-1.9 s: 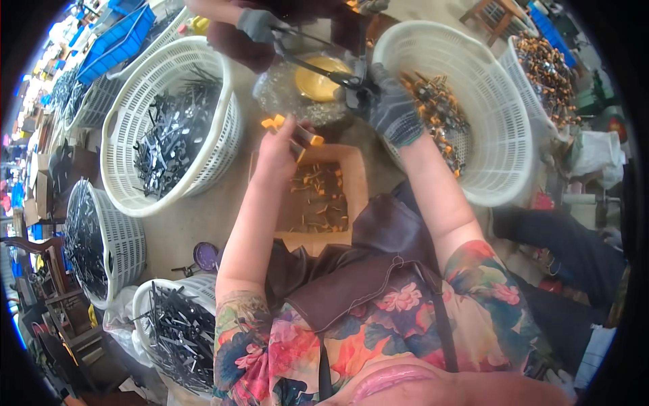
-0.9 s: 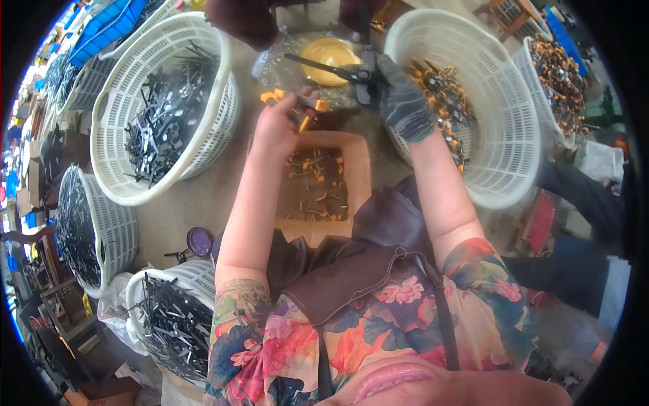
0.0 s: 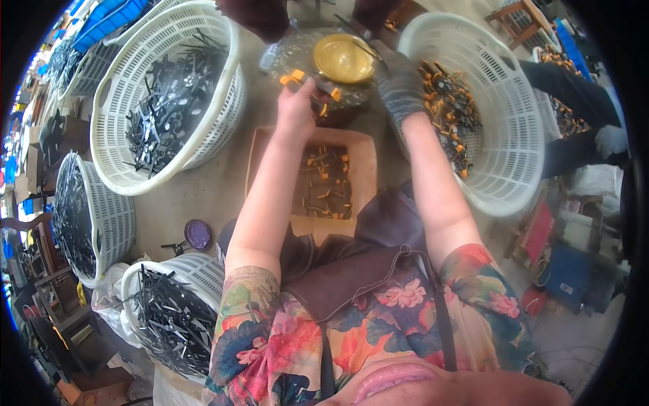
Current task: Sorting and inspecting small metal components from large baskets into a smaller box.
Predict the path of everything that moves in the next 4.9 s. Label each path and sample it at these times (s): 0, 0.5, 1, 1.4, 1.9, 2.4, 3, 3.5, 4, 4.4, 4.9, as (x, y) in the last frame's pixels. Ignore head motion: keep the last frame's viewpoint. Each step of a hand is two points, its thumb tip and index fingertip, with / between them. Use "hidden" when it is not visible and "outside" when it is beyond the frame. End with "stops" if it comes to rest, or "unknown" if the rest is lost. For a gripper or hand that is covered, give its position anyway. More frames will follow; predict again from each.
black metal snips: (376, 57) (375, 61) (372, 78) (372, 90) (366, 93) (365, 94) (379, 95) (363, 101) (354, 103) (373, 135) (379, 197)
gray and orange handle grip: (317, 84) (320, 84) (311, 85) (284, 79) (286, 83) (291, 81) (231, 84) (253, 81) (265, 82) (281, 137) (308, 211)
gray and orange handle grip: (307, 95) (311, 94) (300, 96) (271, 94) (273, 95) (274, 95) (222, 103) (240, 100) (249, 99) (251, 165) hidden
left hand: (310, 80)/(315, 77) (314, 80)/(320, 76) (302, 78)/(308, 75) (272, 74)/(282, 72) (277, 76)/(280, 75) (277, 75)/(276, 72) (214, 84)/(225, 78) (237, 73)/(248, 67) (258, 74)/(258, 70) (260, 133)/(264, 135) (301, 215)/(299, 207)
right hand: (380, 60)/(378, 41) (373, 58)/(376, 41) (382, 70)/(377, 61) (386, 87)/(379, 67) (370, 99)/(367, 75) (364, 100)/(363, 74) (379, 100)/(378, 75) (363, 113)/(364, 82) (354, 112)/(353, 81) (382, 134)/(370, 113) (380, 194)/(368, 182)

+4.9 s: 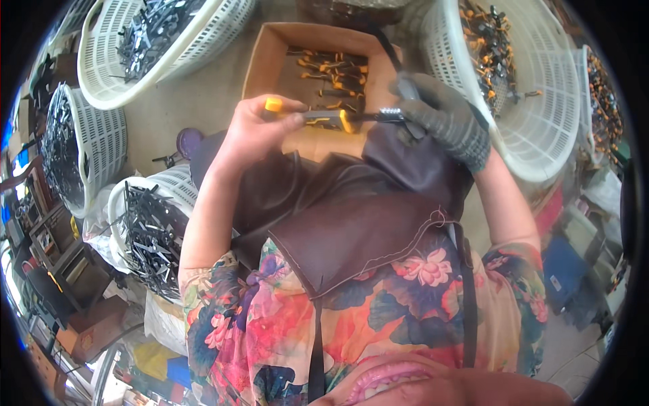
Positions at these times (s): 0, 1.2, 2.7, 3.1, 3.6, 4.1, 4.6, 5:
black metal snips: (404, 110) (418, 117) (401, 117) (374, 111) (370, 136) (366, 111) (388, 18) outside
gray and orange handle grip: (312, 115) (245, 116) (238, 122) (277, 125) (320, 147) (327, 125) (332, 21) outside
gray and orange handle grip: hidden (217, 148) (214, 153) (248, 157) hidden hidden hidden outside
left hand: (303, 118)/(302, 109) (228, 126)/(232, 105) (221, 131)/(222, 109) (271, 135)/(271, 114) (319, 150)/(315, 141) (326, 125)/(321, 122) (306, 15)/(310, 21) outside
right hand: (407, 105)/(392, 90) (413, 138)/(406, 89) (408, 134)/(400, 90) (373, 123)/(364, 87) (363, 143)/(361, 137) (357, 121)/(361, 120) (382, 35)/outside outside

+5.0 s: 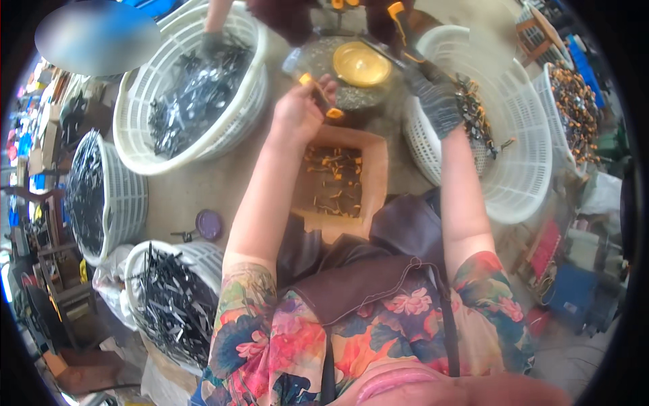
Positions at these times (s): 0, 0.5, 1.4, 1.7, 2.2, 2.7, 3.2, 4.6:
black metal snips: (406, 63) (387, 65) (379, 73) (386, 56) (382, 71) (381, 78) (388, 80) (366, 204)
gray and orange handle grip: (405, 32) (367, 38) (358, 48) (367, 29) (358, 49) (360, 50) (389, 33) (341, 177)
gray and orange handle grip: (319, 95) (338, 92) (332, 98) (325, 90) (337, 93) (337, 92) (298, 82) (339, 234)
left hand: (307, 82)/(318, 79) (334, 80)/(336, 78) (326, 82)/(327, 77) (319, 78)/(319, 72) (332, 83)/(332, 75) (332, 82)/(333, 74) (286, 72)/(292, 69) (325, 208)/(335, 221)
right hand: (407, 68)/(403, 60) (384, 66)/(387, 55) (378, 68)/(380, 59) (382, 59)/(384, 52) (378, 72)/(380, 60) (378, 76)/(378, 69) (393, 72)/(387, 65) (367, 198)/(363, 202)

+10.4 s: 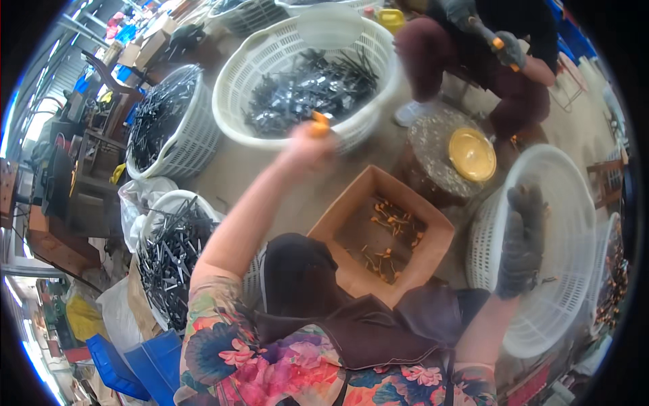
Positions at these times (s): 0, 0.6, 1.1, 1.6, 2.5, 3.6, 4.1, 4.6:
black metal snips: hidden hidden hidden hidden (435, 202) (506, 189) (499, 173) (482, 169)
gray and orange handle grip: (320, 122) (286, 102) (279, 86) (288, 103) (354, 135) (400, 141) (418, 158) (410, 160)
gray and orange handle grip: (317, 131) (282, 103) (276, 91) (286, 108) (349, 148) (386, 160) (402, 176) (396, 177)
left hand: (331, 138)/(328, 136) (289, 108)/(282, 111) (292, 90)/(290, 91) (284, 110)/(280, 110) (352, 144)/(356, 131) (394, 132)/(408, 126) (413, 151)/(422, 150) (410, 152)/(417, 150)
right hand: (517, 211)/(527, 187) (495, 194)/(515, 173) (480, 189)/(497, 165) (478, 196)/(494, 171) (461, 189)/(434, 183) (516, 194)/(511, 183) (495, 178)/(500, 163) (480, 175)/(483, 160)

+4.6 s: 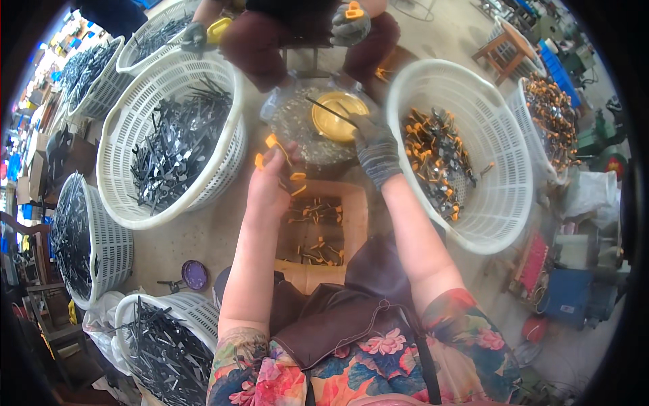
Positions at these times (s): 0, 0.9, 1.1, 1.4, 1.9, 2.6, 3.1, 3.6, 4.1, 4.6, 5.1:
black metal snips: (359, 124) (363, 135) (376, 141) (385, 152) (366, 166) (355, 164) (348, 171) (358, 155) (396, 115) (383, 112) (387, 122)
gray and orange handle grip: (285, 157) (315, 146) (308, 145) (290, 145) (286, 152) (300, 163) (304, 172) (319, 162) (389, 77) (344, 98) (351, 94)
gray and orange handle grip: (281, 180) (307, 164) (301, 164) (283, 166) (282, 168) (292, 182) (279, 176) (283, 171) (297, 165) (330, 162) (331, 161)
left hand: (281, 151)/(287, 144) (309, 141)/(313, 135) (301, 140)/(308, 135) (277, 137)/(293, 135) (275, 140)/(282, 140) (286, 148)/(292, 151) (290, 155)/(293, 162) (293, 156)/(293, 154) (286, 146)/(296, 144) (324, 148)/(327, 143) (323, 145)/(329, 141)
right hand: (360, 130)/(356, 115) (359, 139)/(357, 127) (379, 134)/(373, 130) (393, 152)/(382, 145) (369, 177)/(364, 156) (357, 172)/(353, 158) (348, 158)/(340, 156) (351, 161)/(357, 136) (396, 119)/(395, 108) (381, 116)/(376, 103) (384, 123)/(383, 110)

